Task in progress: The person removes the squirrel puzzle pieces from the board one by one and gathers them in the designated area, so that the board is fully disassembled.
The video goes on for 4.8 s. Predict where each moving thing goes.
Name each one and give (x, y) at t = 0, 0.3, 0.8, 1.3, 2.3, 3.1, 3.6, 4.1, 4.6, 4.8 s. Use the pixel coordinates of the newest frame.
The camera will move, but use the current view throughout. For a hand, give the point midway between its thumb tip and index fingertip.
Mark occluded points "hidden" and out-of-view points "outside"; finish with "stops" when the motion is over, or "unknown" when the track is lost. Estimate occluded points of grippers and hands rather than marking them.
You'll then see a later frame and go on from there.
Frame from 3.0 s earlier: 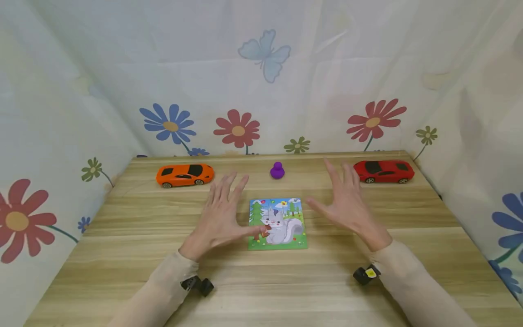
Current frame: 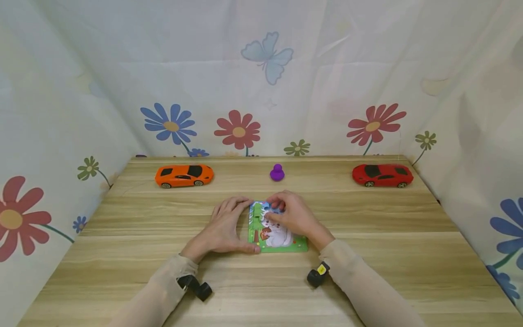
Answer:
puzzle piece with treetop and blue sky: (262, 209) (268, 201) (297, 187) (341, 177) (362, 197) (364, 206) stops
right hand: (262, 208) (268, 200) (295, 186) (340, 178) (359, 196) (361, 204) (362, 204) (364, 201) (354, 185) (345, 179)

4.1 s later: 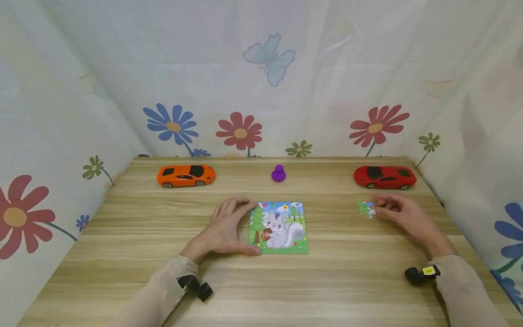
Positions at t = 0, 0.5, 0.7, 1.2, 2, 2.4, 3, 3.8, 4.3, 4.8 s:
right hand: (366, 203) (356, 186) (346, 181) (309, 180) (272, 203) (264, 216) (260, 225) stops

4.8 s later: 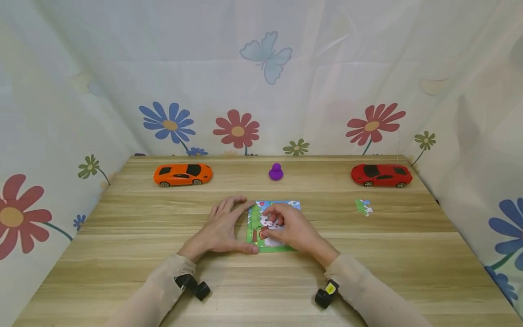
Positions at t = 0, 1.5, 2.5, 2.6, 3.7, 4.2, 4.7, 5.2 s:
puzzle piece with squirrel face and greenery: (263, 222) (263, 221) (286, 205) (290, 203) (354, 184) (372, 195) (373, 217) (372, 228)
right hand: (258, 223) (257, 221) (279, 205) (283, 202) (349, 186) (367, 196) (368, 216) (366, 224)

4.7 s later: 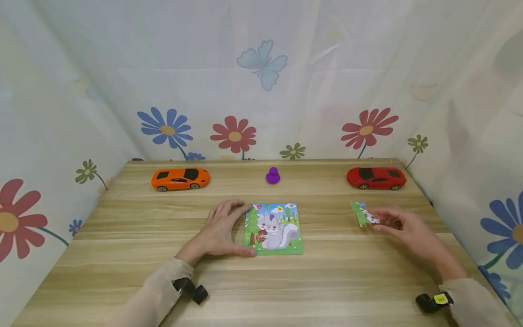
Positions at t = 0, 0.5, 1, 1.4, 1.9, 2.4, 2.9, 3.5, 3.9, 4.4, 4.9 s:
puzzle piece with squirrel face and greenery: (368, 218) (368, 228) stops
right hand: (363, 218) (362, 226) (362, 227) (362, 226) (362, 225) (359, 211) (338, 190) (297, 190) (274, 198) (260, 215) (256, 228)

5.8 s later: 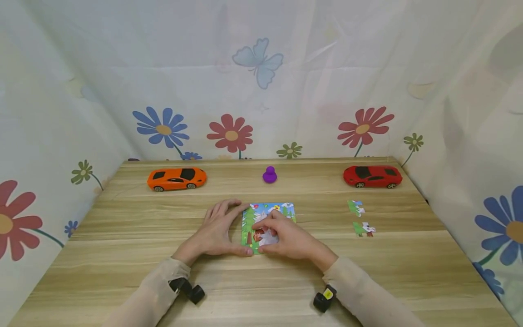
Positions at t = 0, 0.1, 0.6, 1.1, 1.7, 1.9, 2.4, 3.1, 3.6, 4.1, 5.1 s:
puzzle piece with tree trunk and acorn: (255, 239) (255, 239) (255, 239) (255, 239) (255, 238) (255, 238) (255, 238) (257, 236) (264, 225) (289, 202) (356, 188)
right hand: (251, 237) (251, 237) (251, 236) (252, 236) (251, 236) (251, 236) (251, 236) (254, 233) (260, 224) (284, 202) (351, 188)

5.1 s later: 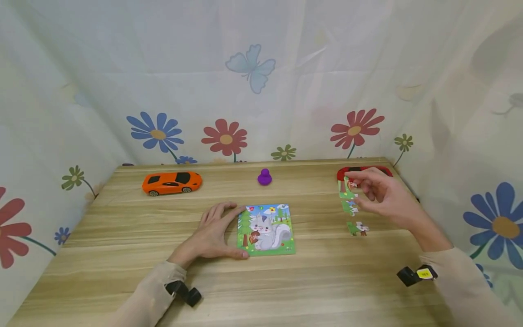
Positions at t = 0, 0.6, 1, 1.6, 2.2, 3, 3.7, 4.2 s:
puzzle piece with tree trunk and acorn: (348, 188) (366, 219) (369, 243) (367, 253) stops
right hand: (343, 188) (361, 217) (360, 240) (358, 247) (359, 247) (359, 245) (334, 197) (297, 185)

